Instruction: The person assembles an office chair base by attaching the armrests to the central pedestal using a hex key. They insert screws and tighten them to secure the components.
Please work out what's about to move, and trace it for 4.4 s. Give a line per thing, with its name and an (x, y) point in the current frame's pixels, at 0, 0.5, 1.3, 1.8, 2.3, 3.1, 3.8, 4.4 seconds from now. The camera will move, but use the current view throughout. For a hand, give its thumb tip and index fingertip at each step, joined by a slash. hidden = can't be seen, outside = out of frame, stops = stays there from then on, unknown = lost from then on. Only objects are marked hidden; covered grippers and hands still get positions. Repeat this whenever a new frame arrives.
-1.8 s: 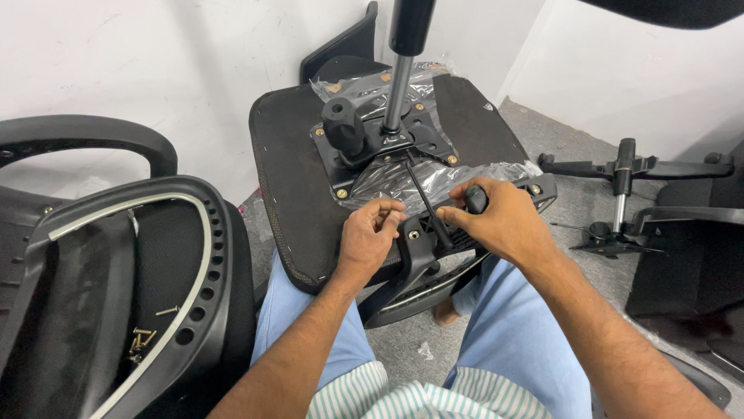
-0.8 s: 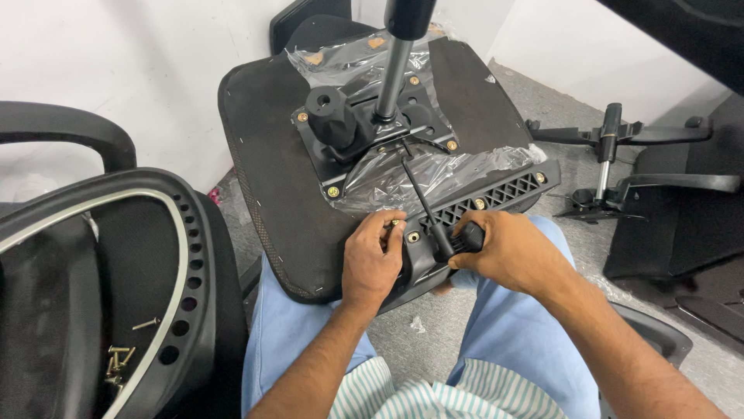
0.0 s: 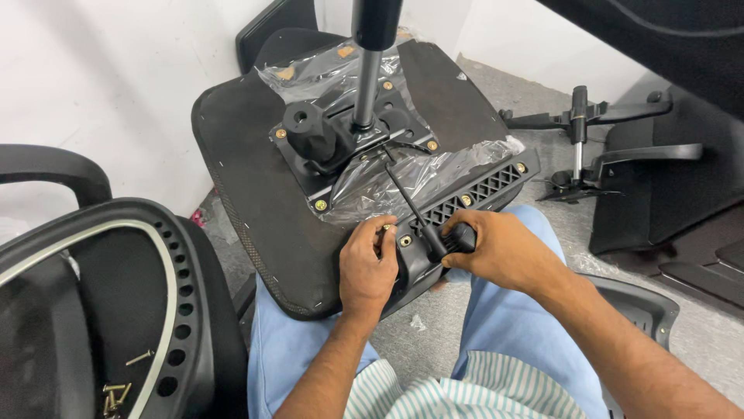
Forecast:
black-handled screwdriver: (463, 237) (465, 237) (467, 238) (473, 232) (514, 186) outside (742, 116) (641, 165)
five-star chair base with casters: (657, 41) (657, 41) (657, 41) (657, 41) (657, 41) outside outside outside
left hand: (393, 228)/(391, 218) (389, 226)/(389, 216) (393, 225)/(393, 217) (395, 226)/(393, 217) (391, 221)/(389, 212) (391, 212)/(391, 206) (393, 216)/(392, 209) (395, 218)/(393, 210)
right hand: (445, 265)/(450, 239) (446, 266)/(445, 235) (446, 264)/(448, 239) (436, 255)/(449, 206) (468, 171)/(475, 153) outside outside (720, 76)/(712, 60)

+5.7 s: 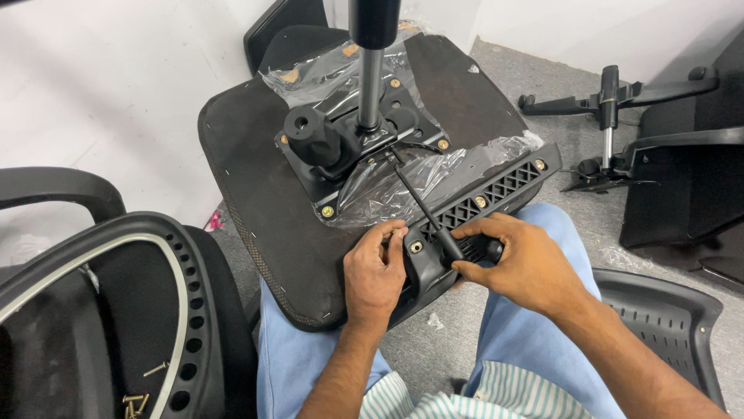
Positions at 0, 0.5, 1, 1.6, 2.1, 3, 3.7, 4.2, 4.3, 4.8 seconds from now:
black-handled screwdriver: (494, 250) (507, 258) (485, 218) (482, 215) (484, 213) (480, 206) (482, 205) (566, 246) (568, 244) (492, 194)
right hand: (453, 269)/(456, 236) (472, 275)/(488, 202) (461, 237)/(466, 211) (454, 234)/(465, 211) (456, 232)/(464, 209) (459, 224)/(464, 204) (458, 221)/(463, 202) (453, 230)/(465, 206) (452, 229)/(464, 205) (459, 212)/(472, 190)

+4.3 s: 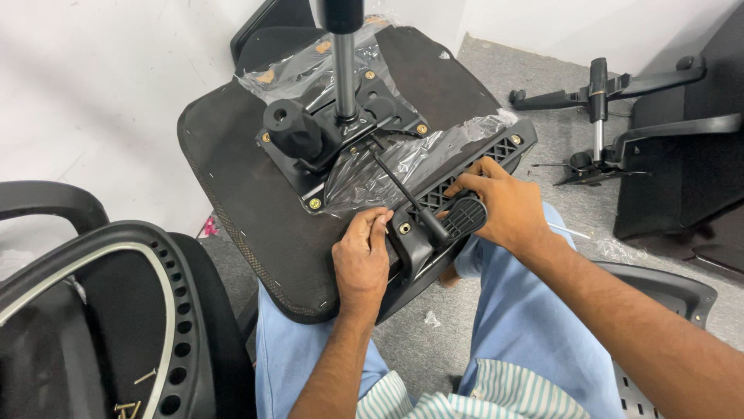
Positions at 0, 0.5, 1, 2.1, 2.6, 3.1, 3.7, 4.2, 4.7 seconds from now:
black-handled screwdriver: (556, 227) (479, 181) (449, 166) (511, 192) (505, 204) (502, 211) (500, 217) (501, 221) (496, 216)
black armrest with lattice bracket: (439, 199) (437, 197) (436, 203) (477, 168) (475, 174) (475, 168) stops
left hand: (384, 216)/(384, 209) (396, 221)/(396, 206) (399, 221)/(398, 207) (397, 230)/(386, 209) (394, 234)/(387, 212) (394, 233)/(386, 209) (392, 234)/(387, 209) (396, 232)/(388, 208) (398, 230)/(390, 206)
right hand: (442, 219)/(453, 195) (447, 201)/(460, 179) (427, 182)/(424, 169) (406, 231)/(411, 217) (403, 222)/(408, 213) (399, 224)/(413, 215) (412, 229)/(408, 225) (409, 228)/(398, 214) (416, 229)/(411, 220)

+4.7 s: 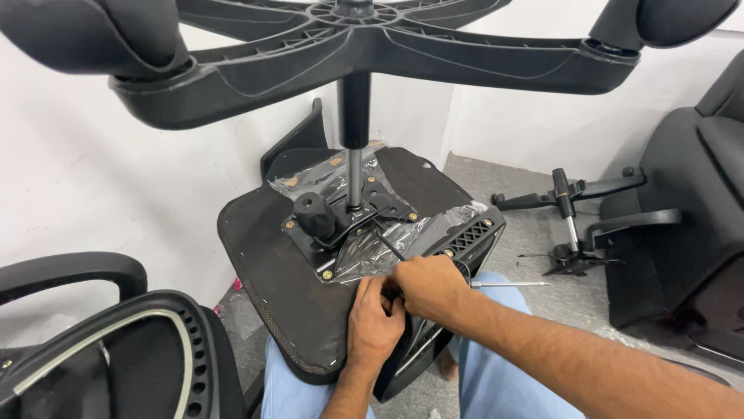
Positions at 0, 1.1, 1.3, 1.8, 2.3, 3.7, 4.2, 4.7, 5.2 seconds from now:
black-handled screwdriver: (479, 284) (477, 280) (507, 288) (482, 284) (511, 294) (421, 243) (414, 244) stops
black armrest with lattice bracket: (462, 244) (459, 244) (461, 244) (458, 245) (459, 244) (432, 277) (428, 276) (426, 296) (427, 303)
left hand: (399, 298)/(391, 277) (402, 304)/(395, 287) (404, 308)/(397, 282) (410, 313)/(395, 279) (426, 323)/(395, 275) (404, 300)/(399, 291) (403, 300)/(399, 289) (409, 298)/(402, 284) (410, 294)/(406, 284)
right hand: (414, 297)/(409, 289) (395, 297)/(404, 286) (418, 290)/(408, 271) (413, 296)/(409, 286) (393, 288)/(395, 260) (415, 258)/(406, 220) (415, 258)/(399, 210) (402, 264)/(408, 216) (407, 260)/(414, 223)

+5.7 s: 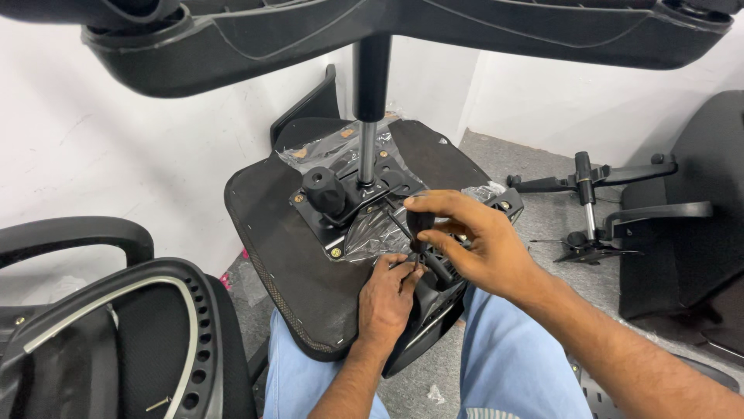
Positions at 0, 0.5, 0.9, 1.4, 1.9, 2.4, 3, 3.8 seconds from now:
black-handled screwdriver: (420, 223) (434, 222) (432, 218) (428, 218) (423, 226) (423, 235) (424, 228) (426, 209)
black armrest with lattice bracket: (439, 285) (439, 283) (439, 283) (440, 254) (438, 285) (433, 291) (432, 300) (444, 256)
left hand: (422, 271)/(418, 266) (423, 275)/(421, 264) (422, 276)/(418, 266) (423, 277)/(417, 262) (425, 275)/(415, 263) (421, 272)/(416, 267) (434, 269)/(409, 244) (435, 223)/(413, 192)
right hand: (423, 238)/(411, 206) (419, 235)/(432, 199) (419, 232)/(435, 190) (422, 233)/(421, 194) (426, 244)/(419, 201) (429, 252)/(425, 214) (413, 240)/(424, 201) (418, 220)/(428, 189)

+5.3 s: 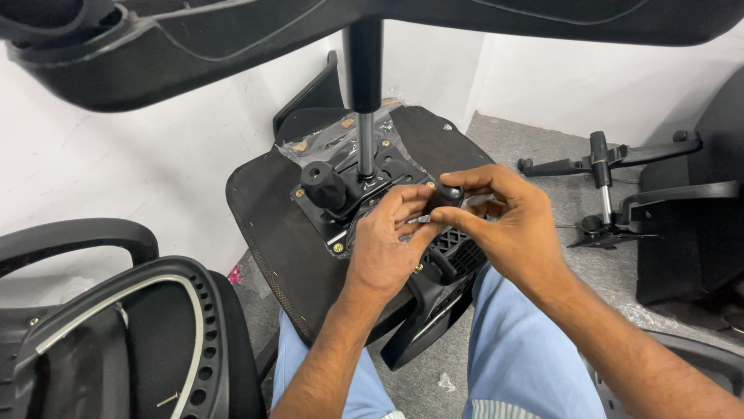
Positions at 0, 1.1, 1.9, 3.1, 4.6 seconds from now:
left hand: (445, 222)/(432, 189) (442, 222)/(420, 205) (444, 220)/(430, 196) (447, 223)/(424, 198) (435, 223)/(431, 199)
right hand: (442, 214)/(448, 183) (423, 222)/(429, 188) (433, 214)/(441, 181) (431, 217)/(446, 183) (443, 216)/(435, 181)

